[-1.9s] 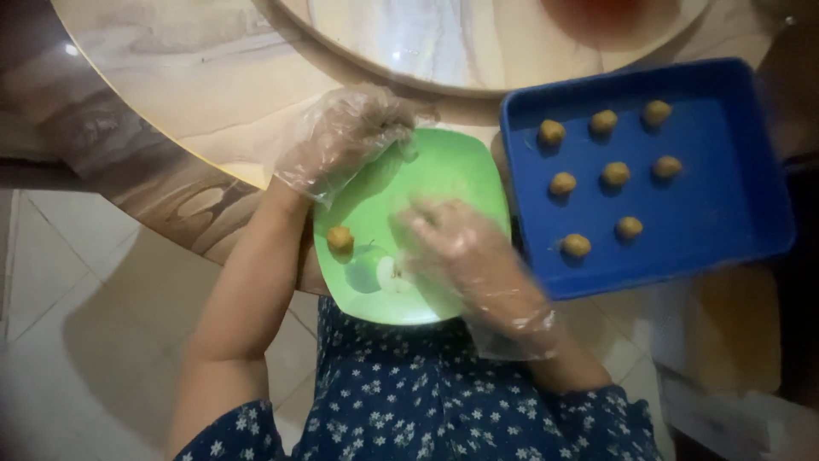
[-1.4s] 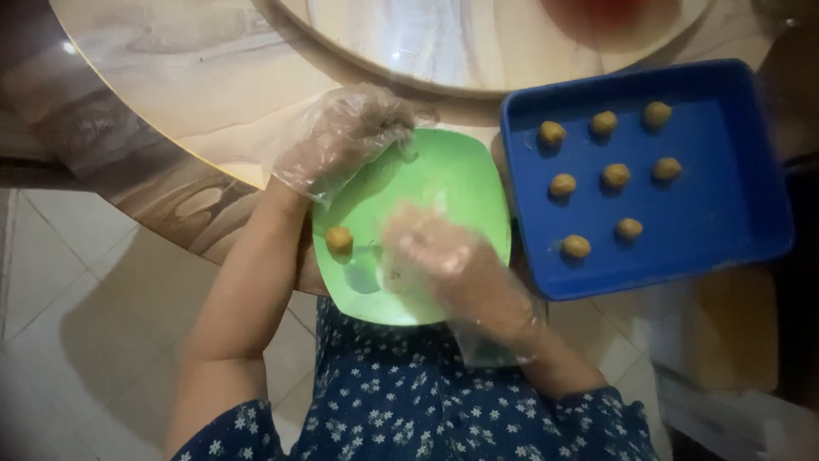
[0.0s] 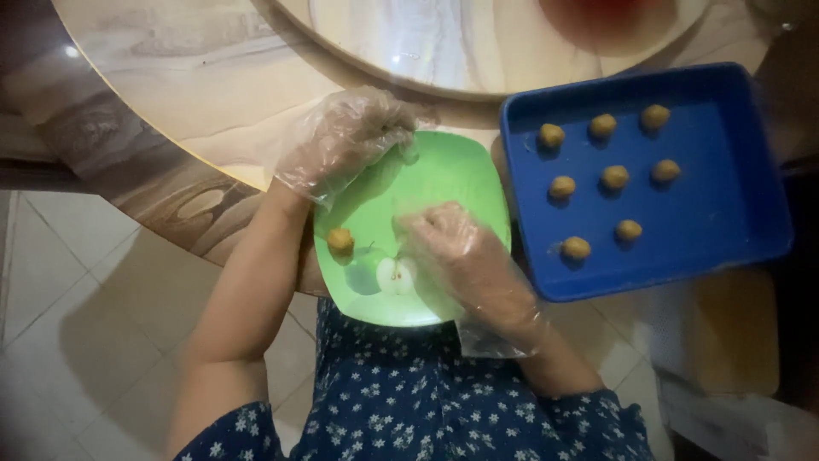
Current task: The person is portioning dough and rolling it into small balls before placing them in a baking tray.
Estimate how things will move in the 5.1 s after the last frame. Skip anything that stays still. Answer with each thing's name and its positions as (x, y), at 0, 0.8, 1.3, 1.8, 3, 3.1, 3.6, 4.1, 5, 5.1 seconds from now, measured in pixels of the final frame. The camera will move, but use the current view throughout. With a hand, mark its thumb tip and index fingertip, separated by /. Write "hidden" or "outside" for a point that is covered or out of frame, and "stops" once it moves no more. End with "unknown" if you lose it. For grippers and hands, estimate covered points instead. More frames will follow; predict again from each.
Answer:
right hand: (407, 245)/(408, 235) (412, 228)/(405, 220) (410, 254)/(403, 244) (400, 248)/(401, 235) (415, 228)/(410, 221) (407, 236)/(404, 232) (412, 226)/(414, 217) (408, 248)/(411, 235) (410, 230)/(415, 226) (409, 232)/(413, 226)

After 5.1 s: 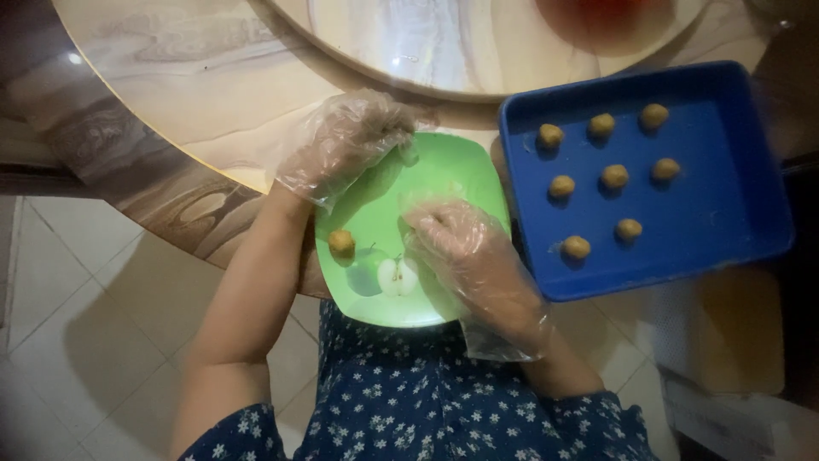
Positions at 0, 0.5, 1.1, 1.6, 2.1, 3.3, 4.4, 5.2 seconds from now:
left hand: (404, 138)/(417, 133) (397, 132)/(411, 124) (411, 137)/(424, 130) (418, 153)/(411, 148) (416, 144)/(414, 143) (414, 155)/(409, 151) (411, 160)/(403, 150) (412, 158)/(410, 146)
right hand: (410, 234)/(413, 228) (405, 241)/(402, 230) (387, 223)/(405, 230) (394, 221)/(400, 240) (384, 265)/(391, 262) (412, 263)/(395, 241) (425, 235)/(424, 216) (423, 245)/(431, 253)

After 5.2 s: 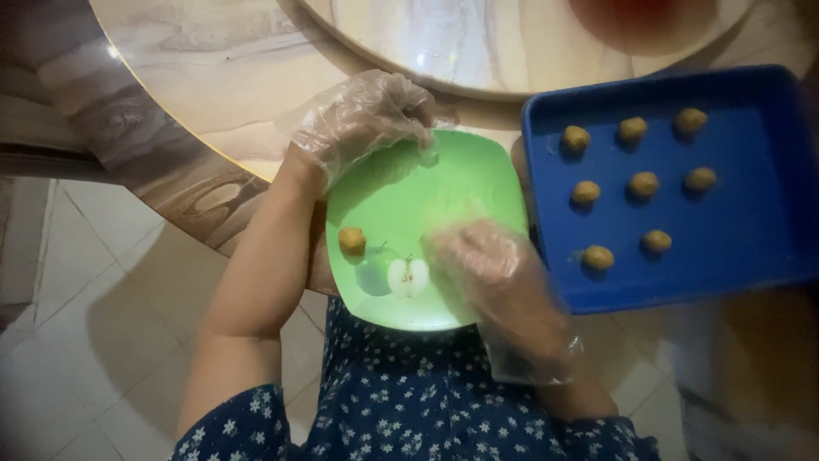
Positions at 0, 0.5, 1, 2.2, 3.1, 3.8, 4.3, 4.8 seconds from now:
small yellow dough ball: hidden hidden (428, 238) (431, 232) (751, 229) (728, 226) (714, 224) (714, 224)
left hand: (428, 156)/(426, 143) (428, 150)/(424, 145) (429, 147)/(425, 141) (429, 147)/(425, 140) (432, 141)/(430, 137) (424, 142)/(422, 137) (421, 125)/(423, 132) (427, 107)/(425, 125)
right hand: (434, 246)/(442, 255) (432, 262)/(422, 238) (426, 252)/(429, 226) (442, 255)/(430, 221) (753, 226)/(770, 220) (729, 223)/(729, 220) (464, 264)/(462, 250) (343, 263)/(338, 226)

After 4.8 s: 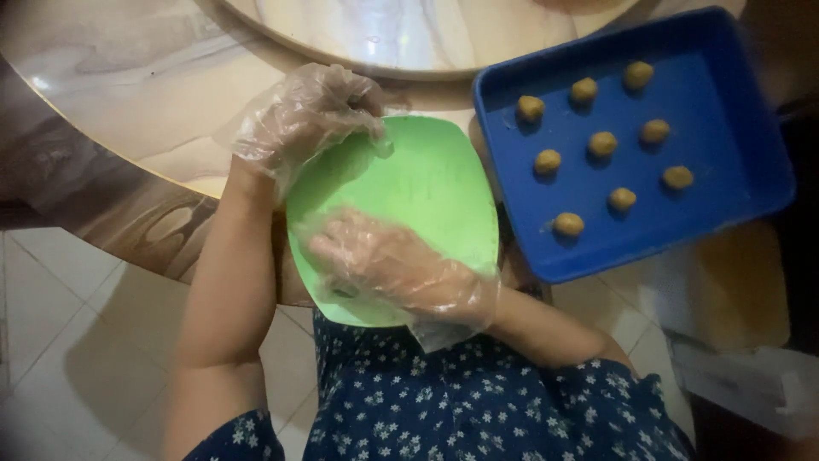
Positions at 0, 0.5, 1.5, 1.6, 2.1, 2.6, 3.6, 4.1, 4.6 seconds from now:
left hand: (376, 97)/(378, 117) (379, 126)/(375, 125) (376, 132)/(374, 130) (375, 136)/(373, 131) (376, 136)/(374, 131) (373, 130)/(373, 126) (377, 132)/(369, 129) stops
right hand: (317, 272)/(304, 235) (337, 233)/(319, 212) (366, 271)/(314, 251) (366, 255)/(323, 250) (381, 251)/(330, 227) (362, 267)/(328, 240) (369, 232)/(341, 214) (351, 232)/(342, 211) (345, 239)/(336, 214)

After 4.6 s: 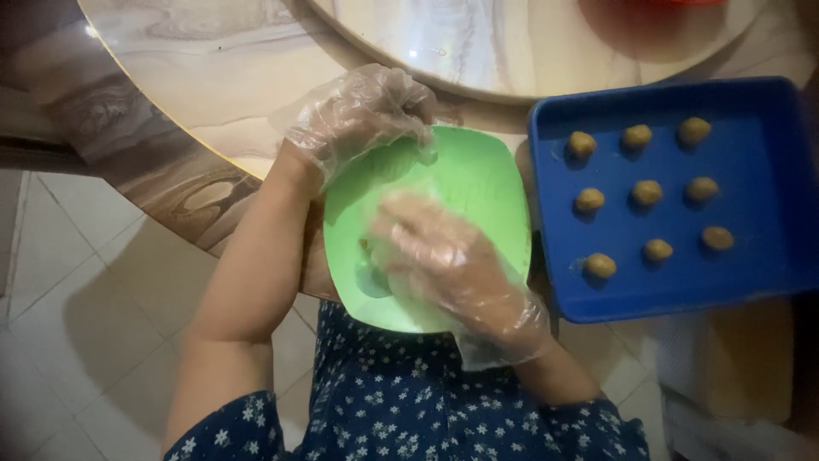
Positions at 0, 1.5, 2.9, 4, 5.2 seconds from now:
left hand: (430, 145)/(423, 138) (428, 144)/(423, 138) (415, 116)/(418, 139) (425, 145)/(420, 141) (425, 138)/(420, 137)
right hand: (382, 244)/(382, 219) (413, 215)/(413, 200) (406, 233)/(381, 212) (406, 239)/(377, 207) (399, 233)/(387, 217)

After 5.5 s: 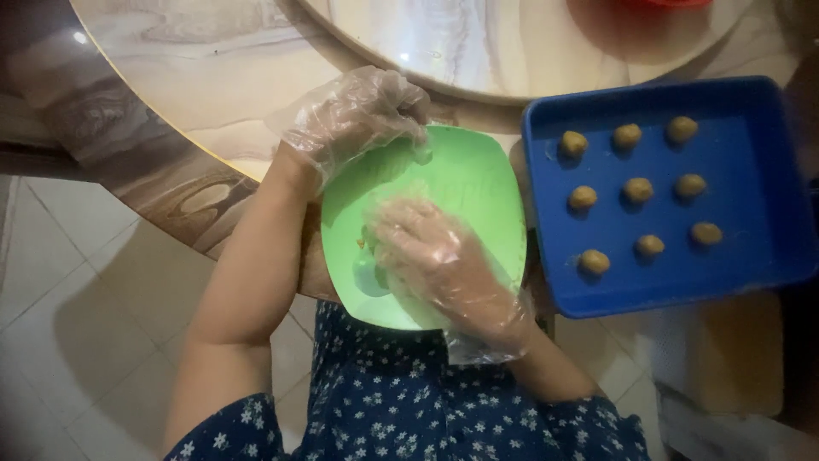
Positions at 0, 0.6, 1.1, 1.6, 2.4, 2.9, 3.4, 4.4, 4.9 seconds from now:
left hand: (424, 145)/(418, 142) (425, 141)/(420, 144) (423, 138)/(420, 135) (424, 133)/(420, 131) (416, 131)/(421, 141) (417, 118)/(420, 140) (414, 114)/(423, 124) (414, 106)/(409, 132) (415, 140)/(418, 144)
right hand: (381, 245)/(369, 220) (398, 236)/(377, 201) (399, 224)/(401, 200) (404, 230)/(394, 195) (388, 250)/(380, 213) (393, 244)/(377, 217) (388, 225)/(391, 197) (384, 233)/(383, 228) (397, 230)/(389, 205)

